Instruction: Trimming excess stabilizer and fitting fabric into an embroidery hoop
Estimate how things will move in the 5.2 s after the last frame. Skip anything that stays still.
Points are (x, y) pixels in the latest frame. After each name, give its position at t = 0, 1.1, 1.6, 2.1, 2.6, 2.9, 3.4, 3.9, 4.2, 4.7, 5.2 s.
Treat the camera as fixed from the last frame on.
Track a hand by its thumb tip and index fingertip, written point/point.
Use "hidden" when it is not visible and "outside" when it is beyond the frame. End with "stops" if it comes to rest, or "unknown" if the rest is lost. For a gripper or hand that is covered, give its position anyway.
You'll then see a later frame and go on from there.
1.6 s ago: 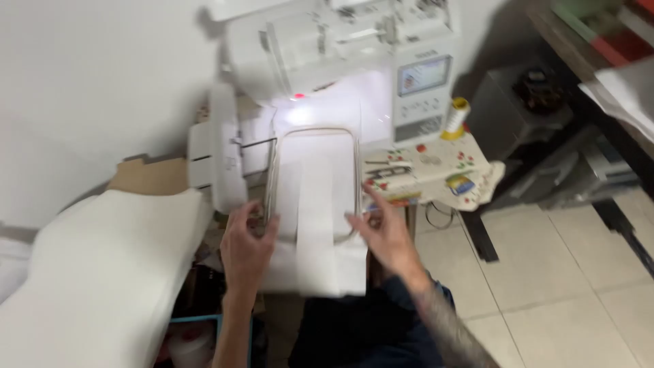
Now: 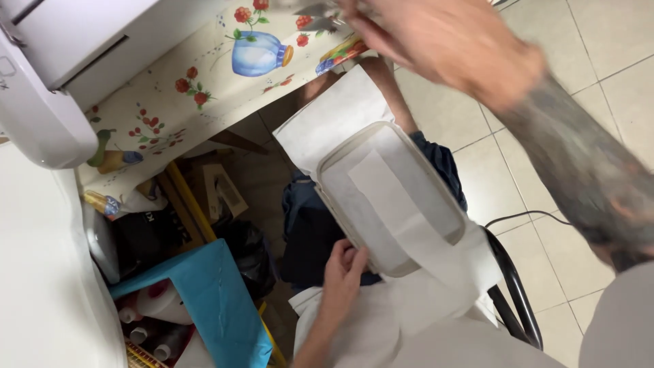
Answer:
white fabric strip: (404, 217) (420, 220) stops
metal thread snips: (325, 20) (401, 160) (397, 160) (394, 159) (394, 159) (393, 158) (393, 158) (392, 156) stops
left hand: (359, 248)/(358, 246) (375, 159)/(377, 156) (375, 158)/(376, 158) (373, 158)/(376, 157) (370, 169)/(370, 158) (368, 161)/(373, 159) (370, 159)/(373, 159) (368, 158)/(372, 157) (368, 158)/(372, 157) (364, 158)/(369, 153) (360, 155)/(367, 154)

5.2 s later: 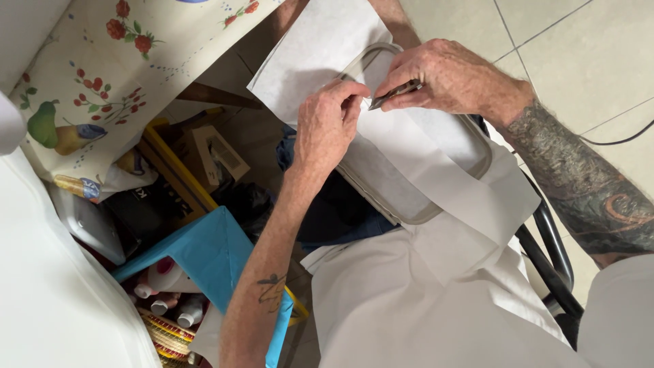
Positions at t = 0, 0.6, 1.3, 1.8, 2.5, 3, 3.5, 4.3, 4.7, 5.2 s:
embroidery hoop with white stabilizer: (404, 136) (403, 135) (402, 136) (402, 137) (396, 138) (416, 119) (435, 117) (426, 113) stops
white fabric strip: (434, 170) (434, 170) (433, 171) (433, 171) (429, 171) (434, 168) (414, 149) (407, 144) stops
metal thread snips: (395, 93) (398, 94) (387, 95) (386, 94) (422, 72) (482, 103) (517, 80) (466, 65) (464, 66) (457, 62)
left hand: (360, 98)/(368, 96) (354, 109)/(368, 103) (359, 116)/(358, 110) (359, 118)/(355, 113) (353, 123)/(348, 128) (368, 103)/(377, 76) (430, 78)/(476, 57) (430, 63)/(427, 66) stops
right hand: (385, 113)/(373, 101) (391, 115)/(376, 101) (379, 116)/(370, 108) (384, 116)/(367, 108) (409, 100)/(397, 82) (459, 122)/(459, 94) (501, 96)/(496, 73) (449, 75)/(444, 66) (455, 83)/(446, 67) (444, 77)/(436, 65)

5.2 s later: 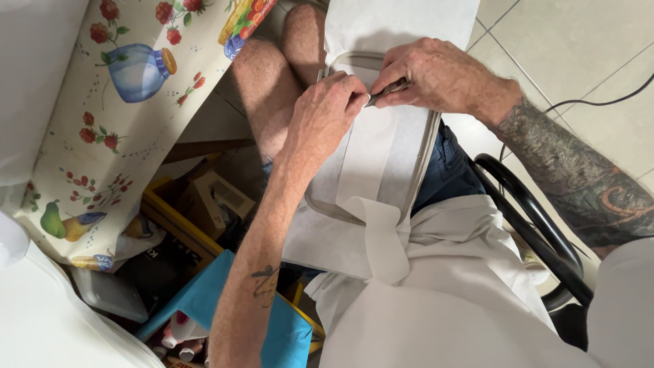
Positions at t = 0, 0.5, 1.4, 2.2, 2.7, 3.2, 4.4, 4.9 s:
embroidery hoop with white stabilizer: (375, 139) (376, 139) (376, 139) (375, 139) (376, 140) (380, 146) (360, 133) (360, 133)
white fabric strip: (364, 172) (364, 172) (364, 172) (363, 174) (363, 175) (365, 178) (340, 194) (341, 196)
metal thread snips: (389, 91) (393, 87) (385, 90) (381, 88) (381, 90) (417, 52) (405, 112) (401, 113)
left hand: (365, 97)/(361, 99) (355, 98)/(363, 93) (359, 103)/(355, 102) (353, 105)/(353, 103) (352, 105)/(350, 107) (343, 119)/(341, 113) (374, 114)/(368, 118) (372, 116)/(374, 115)
right hand: (380, 108)/(371, 97) (391, 104)/(376, 92) (379, 107)/(369, 100) (377, 108)/(366, 102) (379, 108)/(369, 102) (417, 66)/(409, 50) (399, 124)/(390, 112) (388, 122)/(380, 114)

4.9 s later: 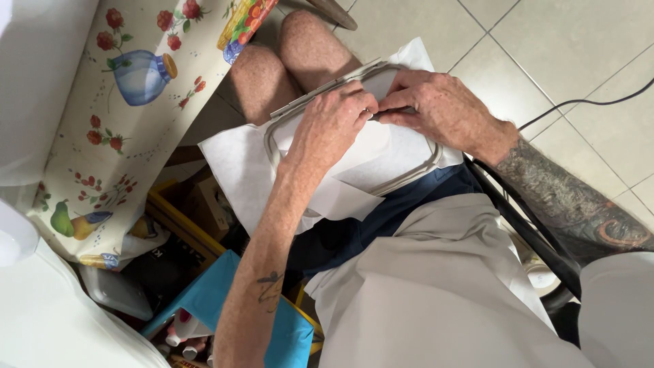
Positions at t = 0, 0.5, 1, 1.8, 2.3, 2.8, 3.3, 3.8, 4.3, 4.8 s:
white fabric strip: (337, 194) (337, 195) (336, 195) (341, 198) (341, 198) (343, 199) (343, 198) (343, 199) (342, 200) (317, 157)
metal thread snips: (394, 112) (396, 108) (390, 108) (393, 109) (387, 110) (392, 106) (381, 110) (381, 113) (389, 73) (415, 83)
left hand: (367, 116)/(369, 115) (360, 117)/(368, 109) (367, 113)/(366, 105) (364, 130)/(359, 119) (361, 114)/(358, 121) (353, 127)/(363, 117) (356, 125)/(354, 124) (357, 125)/(355, 126) (344, 136)/(334, 129) (282, 87)/(292, 59)
right hand: (382, 121)/(374, 113) (388, 123)/(379, 108) (379, 123)/(369, 111) (389, 124)/(378, 109) (380, 126)/(365, 117) (391, 123)/(371, 111) (380, 127)/(364, 118) (377, 128)/(363, 122) (382, 98)/(369, 86) (399, 106)/(398, 91)

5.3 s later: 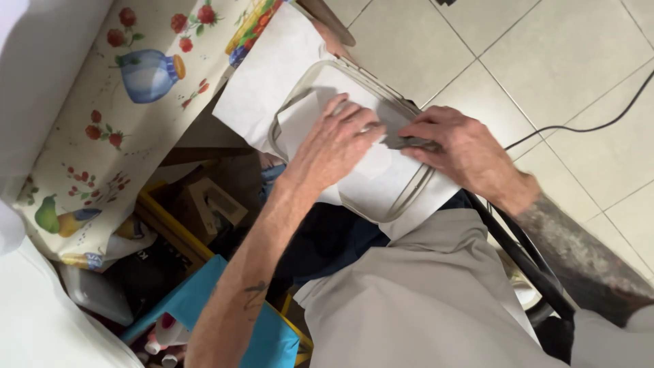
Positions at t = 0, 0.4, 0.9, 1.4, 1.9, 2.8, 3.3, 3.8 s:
white fabric strip: (299, 125) (289, 129) (285, 146) (284, 147) (282, 148) stops
metal thread snips: (411, 143) (397, 141) (390, 140) (396, 134) (384, 138) (393, 132) (382, 133) (380, 135)
left hand: (367, 140)/(378, 137) (362, 143)/(360, 141) (361, 139)/(362, 139) (359, 140)/(360, 137) (361, 140)/(359, 138) (355, 154)/(350, 140) (355, 145)/(349, 139) (355, 143)/(349, 139)
right hand: (404, 155)/(400, 139) (391, 152)/(383, 139) (378, 147)/(370, 137) (386, 144)/(376, 131) (373, 149)/(361, 139) (394, 146)/(386, 130) (380, 149)/(363, 135) (376, 148)/(359, 140)

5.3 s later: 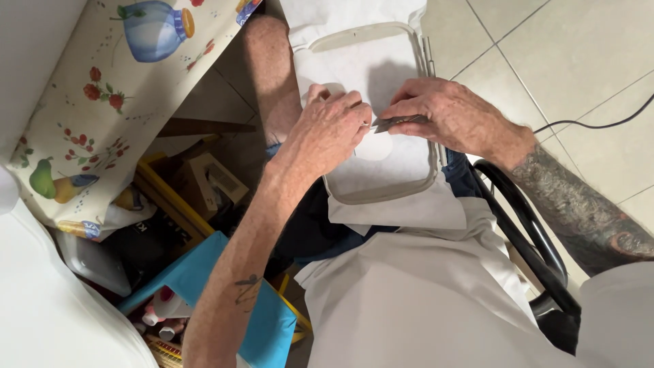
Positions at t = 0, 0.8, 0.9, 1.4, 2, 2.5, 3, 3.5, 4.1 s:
embroidery hoop with white stabilizer: (372, 113) (373, 113) (373, 112) (374, 113) (373, 114) (373, 113) (373, 112) (373, 111) (358, 118)
white fabric strip: (325, 90) (320, 84) (319, 83) (316, 83) (315, 82) (313, 81) (313, 81) (311, 81) (285, 80)
metal thread snips: (399, 123) (394, 124) (400, 120) (394, 119) (391, 121) (387, 121) (385, 122) (445, 122) (382, 149)
left hand: (362, 130)/(363, 127) (361, 125)/(362, 125) (360, 127)/(364, 125) (359, 130)/(363, 127) (356, 129)/(362, 127) (356, 134)/(361, 130) (348, 136)/(358, 130) (342, 135)/(354, 132) (323, 144)/(323, 131)
right hand: (388, 136)/(381, 122) (387, 133)/(374, 126) (393, 131)/(378, 123) (393, 134)/(374, 119) (385, 134)/(370, 124) (389, 134)/(369, 123) (381, 136)/(364, 128) (438, 142)/(426, 121) (379, 164)/(364, 144)

